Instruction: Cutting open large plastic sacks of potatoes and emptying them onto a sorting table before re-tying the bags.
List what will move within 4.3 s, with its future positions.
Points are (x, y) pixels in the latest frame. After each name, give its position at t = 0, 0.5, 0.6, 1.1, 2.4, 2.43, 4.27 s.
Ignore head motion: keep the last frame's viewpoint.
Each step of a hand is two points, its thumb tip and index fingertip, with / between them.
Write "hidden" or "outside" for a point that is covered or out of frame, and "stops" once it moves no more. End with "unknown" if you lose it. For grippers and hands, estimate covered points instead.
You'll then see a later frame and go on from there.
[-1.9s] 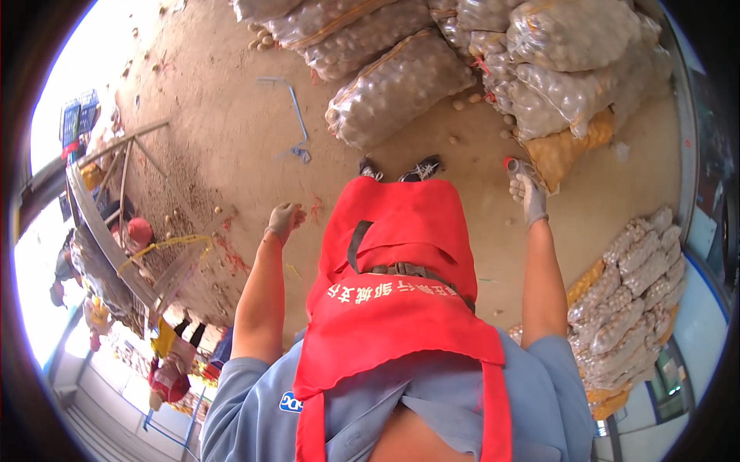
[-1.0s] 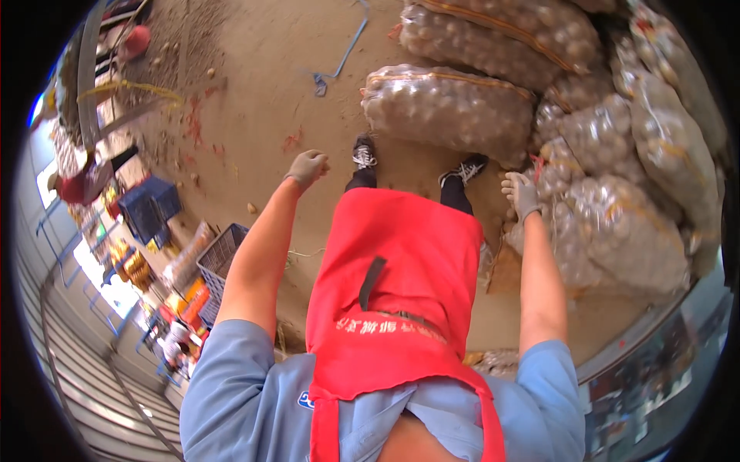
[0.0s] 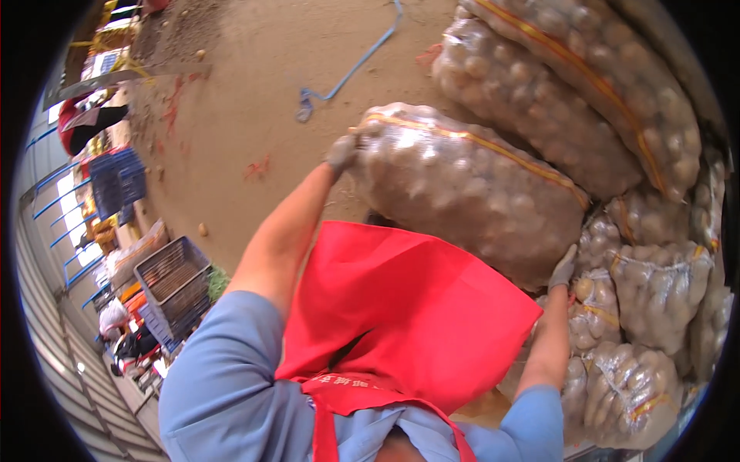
large plastic sack of potatoes: (466, 188) (463, 185) (463, 186) (460, 189) (458, 201) (456, 202) hidden
left hand: (358, 127)/(361, 136) (344, 131)/(358, 138) (346, 132)/(361, 138) (347, 119)/(365, 133) (348, 138)/(356, 152) (347, 144)/(351, 158) unknown
right hand: (575, 242)/(570, 244) (583, 234)/(567, 229) (583, 234)/(568, 228) (582, 250)/(568, 239) (578, 239)/(559, 228) (578, 240)/(559, 228) unknown

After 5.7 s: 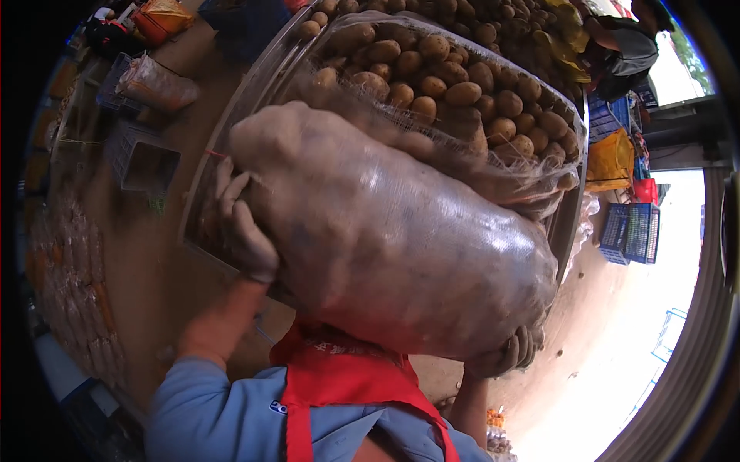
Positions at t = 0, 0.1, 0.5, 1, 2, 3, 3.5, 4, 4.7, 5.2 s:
large plastic sack of potatoes: (391, 231) (406, 213) (393, 213) (397, 208) stops
small knife with red and yellow string: hidden hidden hidden hidden hidden hidden (133, 234) (202, 251) (321, 290) (299, 315)
left hand: (238, 201)/(247, 172) (263, 154)/(275, 132) (217, 201)/(227, 189) (262, 212)/(273, 192) (233, 195)/(241, 177) (269, 222)/(274, 224) (129, 202)/(138, 201) (191, 272)/(219, 264) (216, 287)/(228, 282) (282, 308)/(310, 312)
right hand: (502, 347)/(517, 333) (514, 329)/(528, 313) (501, 325)/(509, 310) (391, 276)/(388, 264) (317, 310)/(300, 305) (279, 271)/(286, 260) (297, 254)/(281, 247) (261, 260)/(226, 262) (291, 309)/(293, 292) (314, 347)/(305, 336)

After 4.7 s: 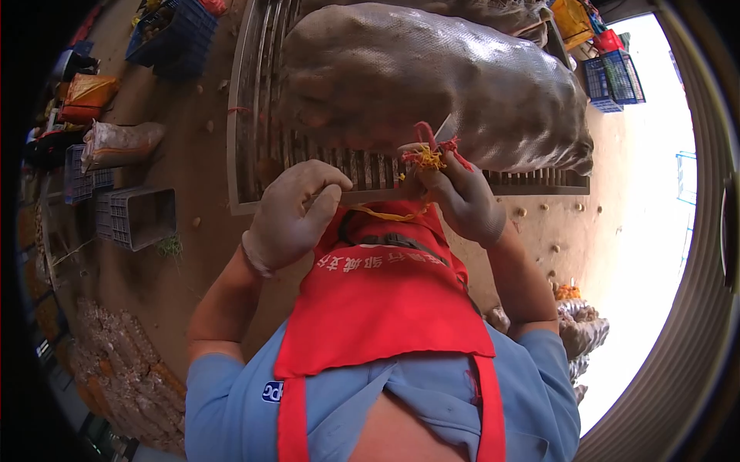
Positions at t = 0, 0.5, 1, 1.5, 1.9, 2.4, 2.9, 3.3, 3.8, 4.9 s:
large plastic sack of potatoes: (434, 90) (434, 90) (434, 90) (434, 90) (424, 99) (430, 95) (425, 91) (426, 90) (425, 89) (421, 100)
small knife with red and yellow string: (441, 141) (428, 180) (464, 121) (556, 40) (350, 43) (371, 37) (393, 27) (387, 21) (386, 20) (346, 64)
left hand: (333, 193)/(342, 184) (419, 168)/(438, 170) (471, 130)/(479, 124) (305, 116)/(301, 109) (295, 86)/(284, 78) (306, 73)/(310, 90) (300, 86)/(312, 65) (307, 76)/(313, 65) (310, 81)/(296, 78) (303, 98)/(299, 91)
right hand: (420, 175)/(410, 164) (447, 215)/(438, 203) (485, 140)/(463, 151) (549, 15)/(544, 27) (356, 44)/(377, 37) (385, 43)/(399, 41) (394, 33)/(404, 45) (390, 26)/(398, 39) (387, 26)/(390, 40) (351, 62)/(368, 49)

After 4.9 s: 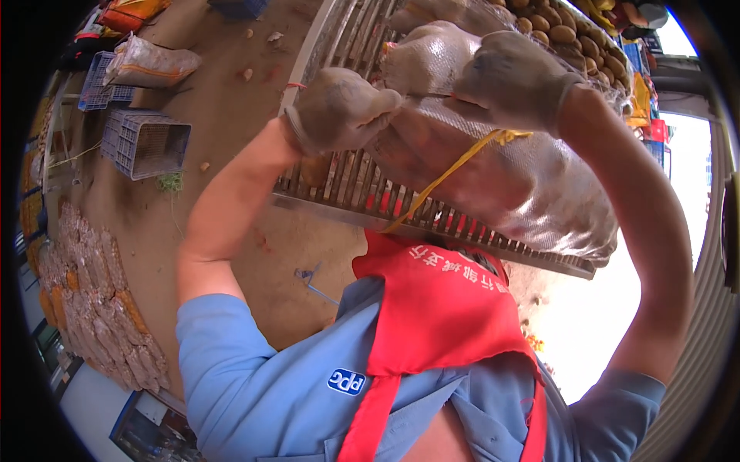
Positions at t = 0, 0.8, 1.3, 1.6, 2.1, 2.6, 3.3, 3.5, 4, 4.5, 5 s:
small knife with red and yellow string: (451, 99) (546, 134) (564, 150) (560, 172) (514, 132) (453, 118) (461, 128) (545, 122) (486, 116) (551, 131) (533, 119)
left hand: (390, 115)/(390, 105) (389, 117)/(394, 105) (439, 137)/(416, 95) (429, 115)/(403, 112) (413, 151)/(404, 119) (414, 147)/(421, 124) (423, 167)/(420, 153) (420, 172)/(421, 159) (443, 182)/(426, 145) (426, 189)/(431, 158) (487, 176)/(476, 170)
right hand: (458, 102)/(479, 95) (555, 137)/(573, 146) (572, 163)/(585, 173) (566, 184)/(581, 190) (530, 144)/(536, 146) (467, 118)/(493, 113) (467, 130)/(492, 123) (549, 123)/(572, 126) (502, 122)/(529, 120) (557, 135)/(582, 135) (543, 127)/(561, 126)

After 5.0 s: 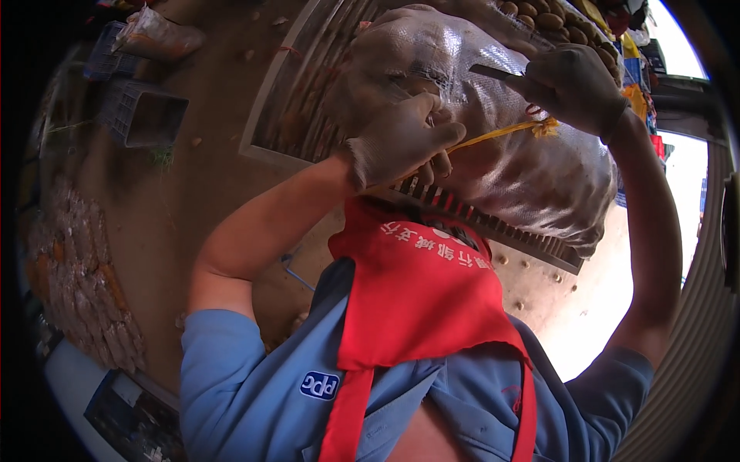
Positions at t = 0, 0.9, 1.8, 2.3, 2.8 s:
small knife with red and yellow string: (506, 77) (542, 95) (546, 99) (502, 96) (561, 104)
left hand: (458, 129)/(449, 129) (452, 127)/(434, 130) (472, 136)/(451, 145) (483, 136)/(464, 140) (478, 147)/(460, 144)
right hand: (515, 82)/(537, 87) (550, 99)/(574, 110) (557, 106)/(573, 114) (512, 97)/(531, 100) (570, 111)/(589, 118)

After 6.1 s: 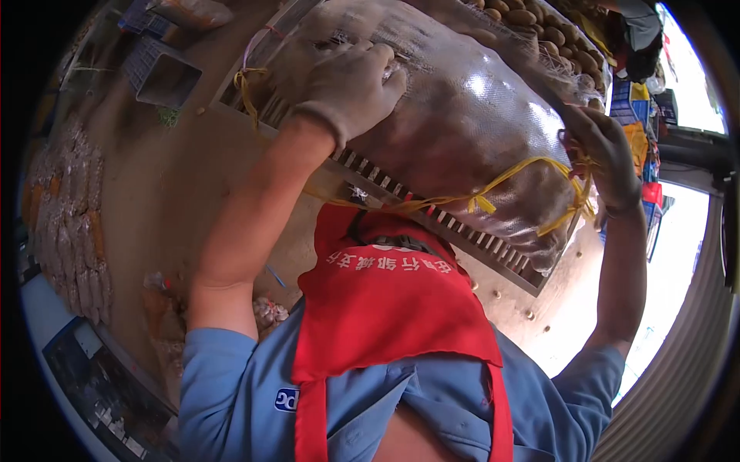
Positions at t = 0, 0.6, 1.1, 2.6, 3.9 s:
large plastic sack of potatoes: (434, 127) (430, 115) (422, 112) (430, 119) (440, 130)
small knife with red and yellow string: (561, 109) (484, 83) (437, 73) (481, 76) (479, 109)
left hand: (392, 72)/(381, 57) (407, 103)/(393, 86) (400, 103)/(394, 95) (432, 112)/(423, 108) (432, 133)/(432, 130)
right hand: (578, 119)/(558, 118) (493, 88)/(498, 102) (446, 73)/(470, 82) (493, 81)/(511, 90) (489, 114)/(507, 116)

